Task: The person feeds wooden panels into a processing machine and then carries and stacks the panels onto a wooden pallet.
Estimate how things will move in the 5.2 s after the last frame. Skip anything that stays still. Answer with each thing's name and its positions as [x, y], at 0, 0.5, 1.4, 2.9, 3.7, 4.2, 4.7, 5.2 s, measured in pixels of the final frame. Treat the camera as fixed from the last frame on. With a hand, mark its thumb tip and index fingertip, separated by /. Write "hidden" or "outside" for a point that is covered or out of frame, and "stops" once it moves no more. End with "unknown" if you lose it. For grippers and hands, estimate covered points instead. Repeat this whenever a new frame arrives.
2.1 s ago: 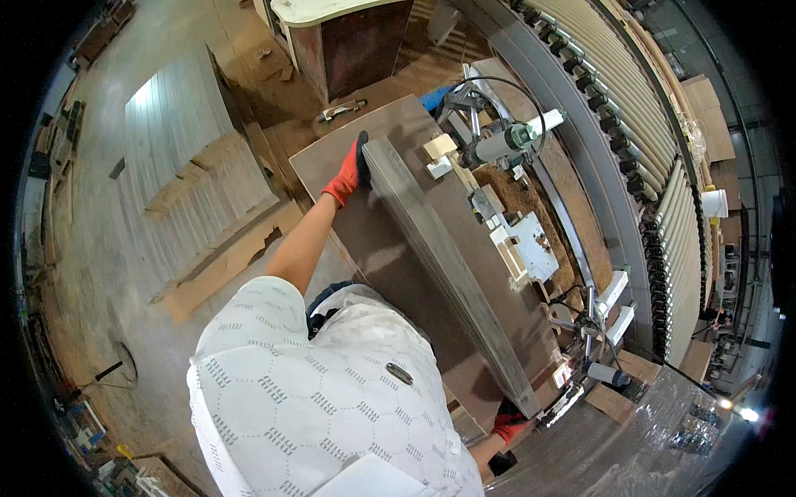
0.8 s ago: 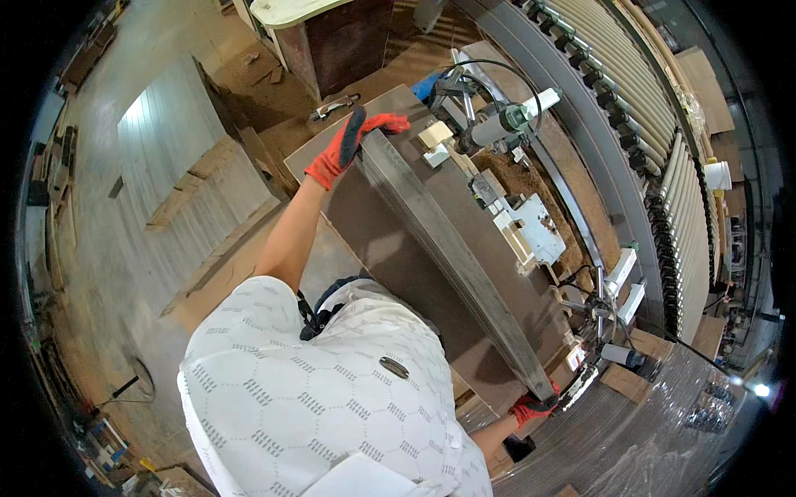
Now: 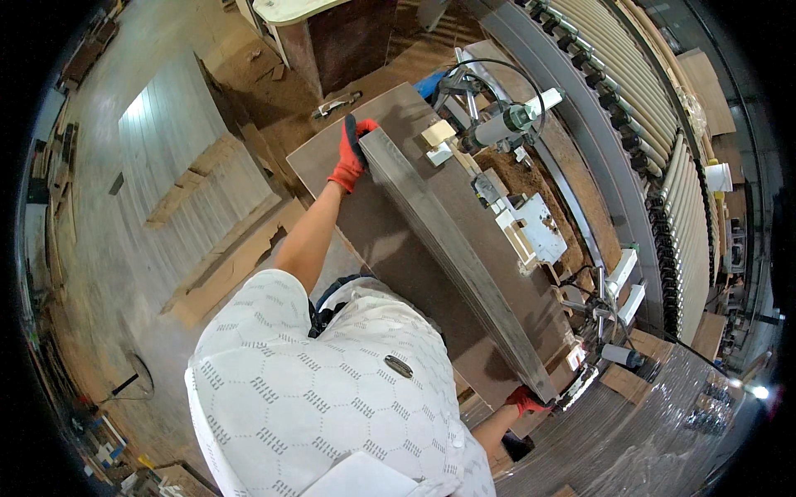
bundle of grey wood planks: [458, 257] [465, 277] [460, 291] [436, 290] [427, 252] [424, 246] [391, 234] [385, 227]
left hand: [343, 115]/[376, 130] [334, 112]/[359, 120] [351, 113]/[364, 123] outside [430, 220]/[412, 206] [415, 212]/[381, 198] [407, 190]/[343, 175] [415, 180]/[358, 152]
right hand: [555, 400]/[557, 382] [554, 394]/[546, 369] [526, 387]/[527, 376] [477, 404]/[476, 389] [493, 392]/[490, 373] [492, 416]/[490, 395] [433, 386]/[432, 362] [381, 394]/[408, 351]

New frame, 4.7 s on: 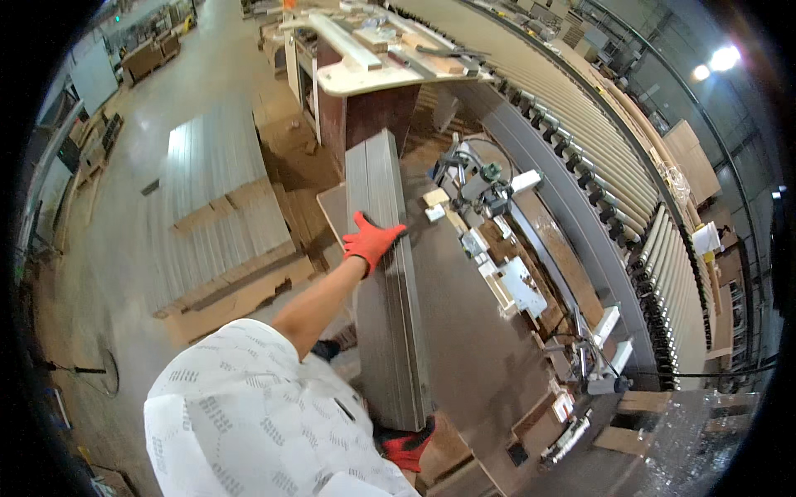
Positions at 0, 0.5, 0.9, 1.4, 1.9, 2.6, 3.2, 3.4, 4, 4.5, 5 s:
bundle of grey wood planks: [386, 267] [376, 261] [371, 262] [378, 273] [395, 262] [232, 339] [184, 429] [158, 437] [112, 423] [78, 366] [69, 310]
left hand: [402, 231]/[354, 219] [410, 233]/[368, 206] [403, 209]/[359, 188] [387, 187]/[351, 188] [330, 197]/[357, 194] [150, 344]/[164, 312] [157, 473]/[149, 454] [147, 480]/[140, 461] [109, 472]/[106, 459] [66, 398]/[68, 390] [52, 305]/[56, 302]
right hand: [412, 421]/[413, 404] [357, 415]/[390, 384] [353, 409]/[386, 381] [393, 400]/[414, 380] [418, 427]/[474, 408] [376, 413]/[388, 355] [227, 422]/[202, 372] [173, 418]/[152, 376] [96, 383]/[87, 356] [65, 335]/[67, 312] [59, 324]/[68, 302]

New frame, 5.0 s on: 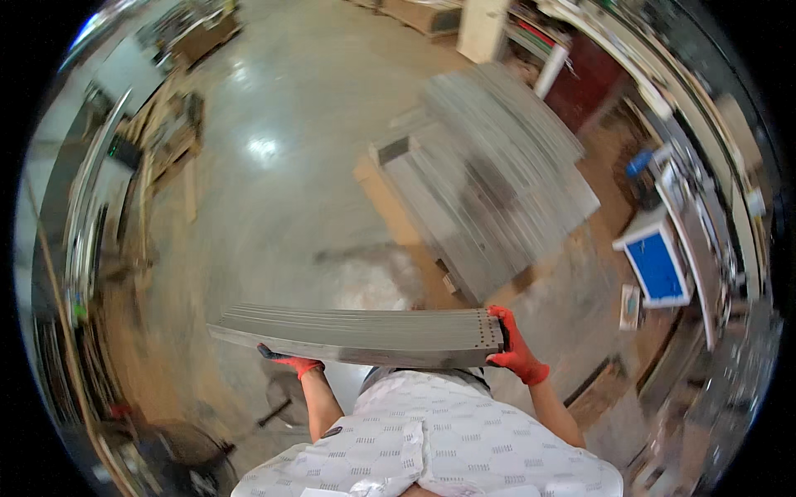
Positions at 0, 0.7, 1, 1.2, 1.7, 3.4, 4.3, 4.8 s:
bundle of grey wood planks: [354, 335] [381, 186] [412, 159] [429, 154] [446, 162] [465, 157] stops
left hand: [266, 344]/[262, 334] [332, 147]/[352, 148] [383, 123]/[396, 128] [407, 117]/[417, 124] [431, 123]/[439, 127] [364, 125]/[364, 124] [496, 280]/[524, 282] [573, 496]/outside
right hand: [481, 362]/[488, 311] [461, 292]/[485, 276] [459, 251]/[480, 247] [470, 228]/[482, 228] [525, 233]/[516, 237] [495, 243]/[490, 241] [388, 350]/[384, 355] [337, 400]/[333, 398]

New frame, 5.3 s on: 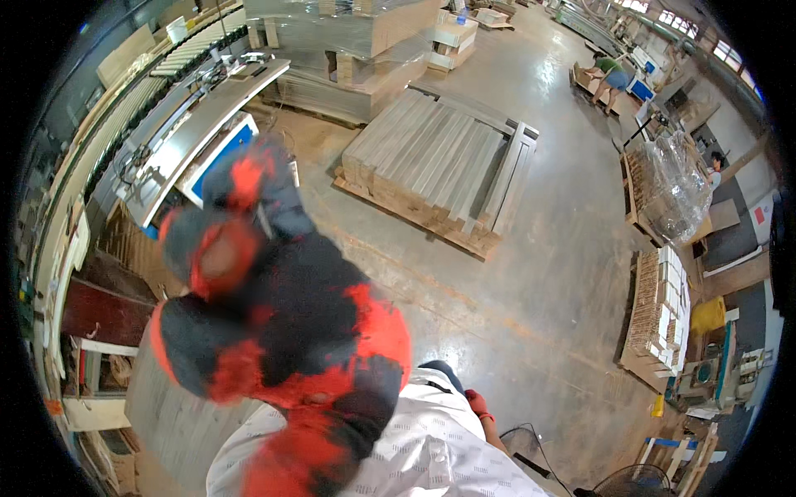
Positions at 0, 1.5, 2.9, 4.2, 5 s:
bundle of grey wood planks: [501, 178] [500, 175] [498, 190] [497, 196] [482, 194]
left hand: [364, 387]/[330, 374] [461, 237]/[468, 229] [466, 223]/[469, 220] [497, 175]/[500, 173] [501, 161]/[499, 164]
right hand: [458, 396]/[459, 393] [472, 229]/[479, 232] [458, 254]/[468, 258] [472, 247]/[471, 255] [468, 227]/[470, 243]

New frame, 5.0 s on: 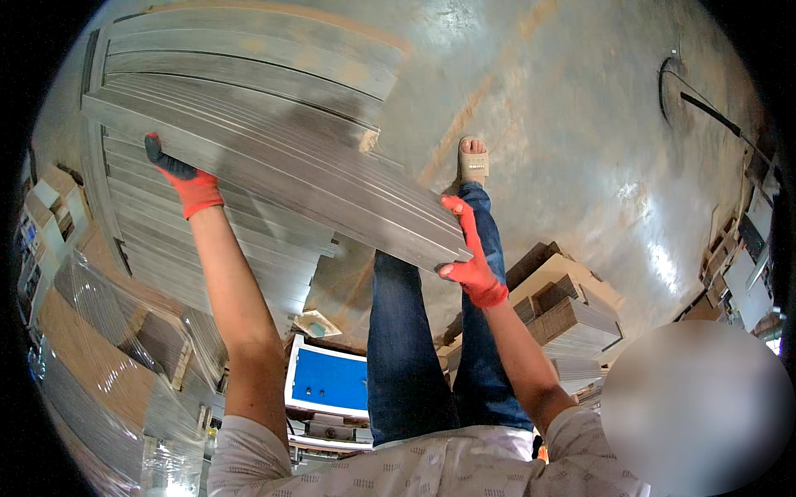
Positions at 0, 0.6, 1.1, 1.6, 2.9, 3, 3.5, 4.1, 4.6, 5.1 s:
bundle of grey wood planks: [280, 168] [266, 233] [308, 446] [389, 463] [321, 462] [323, 459] [320, 462] [331, 458] [318, 445] [310, 429]
left hand: [150, 137]/[164, 119] [198, 230]/[211, 207] [303, 459]/[291, 443] [398, 470]/[383, 456] [353, 468]/[348, 458] [350, 461]/[349, 454] [404, 471]/[408, 467] [399, 461]/[396, 459] [402, 449]/[399, 445] [386, 449]/[381, 443]
right hand: [438, 274]/[445, 201] [505, 343]/[517, 257] [550, 422]/[501, 321] outside/[350, 448] [254, 450]/[257, 450] [252, 446]/[256, 446] [252, 454]/[255, 450] [241, 445]/[248, 441] [245, 443]/[249, 438] [232, 405]/[241, 405]

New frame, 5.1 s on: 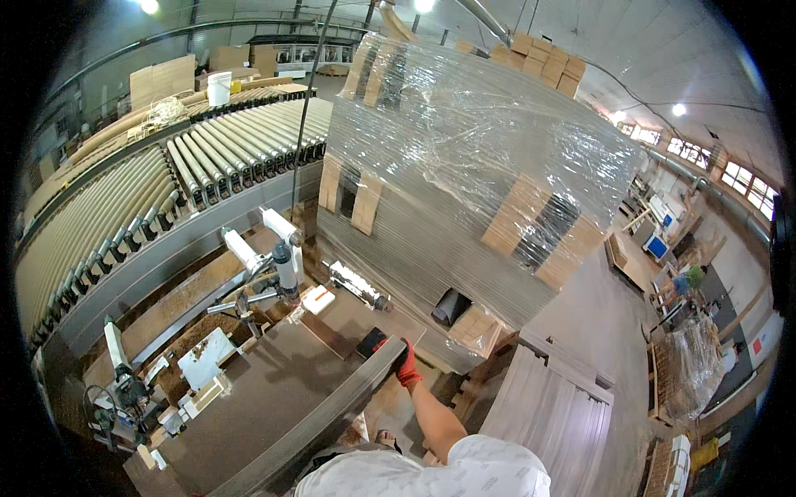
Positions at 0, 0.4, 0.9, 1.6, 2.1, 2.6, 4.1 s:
bundle of grey wood planks: [317, 425] [304, 438] [307, 436] [304, 442] [306, 448] [309, 443] [316, 440]
left hand: [176, 486]/[175, 472] outside outside [231, 410]/[216, 394] [212, 397]/[200, 384] [211, 400]/[199, 390] [229, 384]/[208, 387]
right hand: [399, 341]/[380, 344] [407, 335]/[383, 335] [415, 331]/[400, 327] [379, 378]/[378, 378] [379, 379]/[379, 379] [375, 381]/[374, 382] [382, 375]/[374, 379]

